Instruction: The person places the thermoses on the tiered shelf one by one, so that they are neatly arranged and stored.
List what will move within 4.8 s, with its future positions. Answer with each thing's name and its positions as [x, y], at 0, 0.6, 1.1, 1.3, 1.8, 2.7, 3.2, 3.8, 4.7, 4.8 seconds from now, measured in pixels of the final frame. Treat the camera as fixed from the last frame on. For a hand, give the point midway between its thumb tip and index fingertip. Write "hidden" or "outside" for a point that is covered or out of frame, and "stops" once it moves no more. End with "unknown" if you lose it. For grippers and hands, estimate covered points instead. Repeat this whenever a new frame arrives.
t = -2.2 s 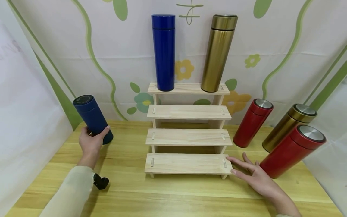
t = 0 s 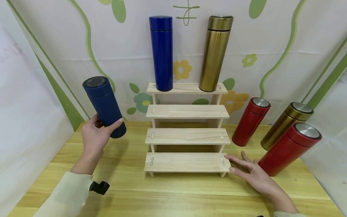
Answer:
matte navy blue thermos: [105, 107] [114, 98] [126, 83] [129, 80] [143, 76] [155, 75] [159, 77] stops
left hand: [112, 115] [122, 108] [135, 95] [139, 93] [151, 88] [161, 85] [164, 87] [165, 89] [161, 91] [160, 92]

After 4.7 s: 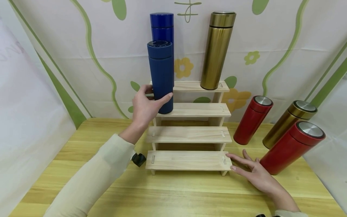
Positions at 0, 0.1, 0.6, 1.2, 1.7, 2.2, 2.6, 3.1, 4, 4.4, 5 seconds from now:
left hand: [162, 90] [161, 91] [145, 116] [149, 158] [150, 162] [149, 161] unknown
right hand: [231, 162] [231, 162] [231, 161] [231, 161] [231, 161] [231, 161] [239, 158] [334, 136] [281, 154] stops

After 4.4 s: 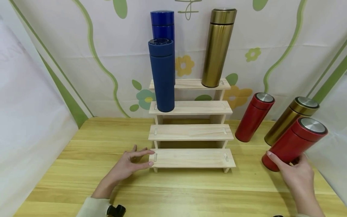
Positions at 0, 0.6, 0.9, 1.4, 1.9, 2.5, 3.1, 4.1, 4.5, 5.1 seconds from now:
red thermos with silver top: [293, 144] [293, 144] [293, 144] [296, 140] [293, 123] [276, 98] [250, 80] [229, 75] stops
right hand: [282, 152] [281, 151] [281, 152] [281, 150] [272, 138] [257, 114] [237, 97] [219, 89] stops

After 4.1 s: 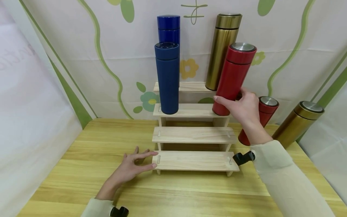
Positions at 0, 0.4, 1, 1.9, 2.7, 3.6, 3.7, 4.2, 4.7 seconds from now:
right hand: [223, 92] [222, 91] [224, 90] [250, 96] [273, 124] [255, 128] stops

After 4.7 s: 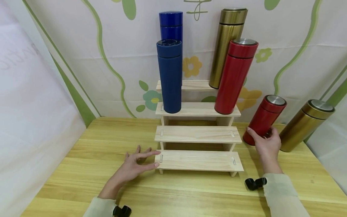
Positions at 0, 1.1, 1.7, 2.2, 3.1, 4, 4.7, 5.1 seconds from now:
red thermos with silver top: [265, 119] [276, 115] [273, 112] [259, 108] [205, 105] [177, 107] [171, 107] [171, 107]
right hand: [259, 126] [268, 122] [263, 120] [247, 118] [200, 115] [173, 116] [168, 116] [168, 116]

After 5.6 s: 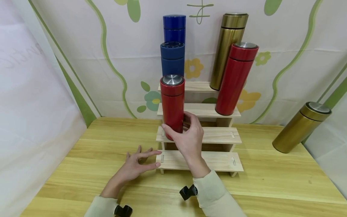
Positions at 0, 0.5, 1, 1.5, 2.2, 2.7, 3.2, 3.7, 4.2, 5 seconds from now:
right hand: [173, 118] [193, 122] [231, 126] [255, 127] [287, 129] [307, 137] [302, 139] [299, 137] [293, 135] [293, 136]

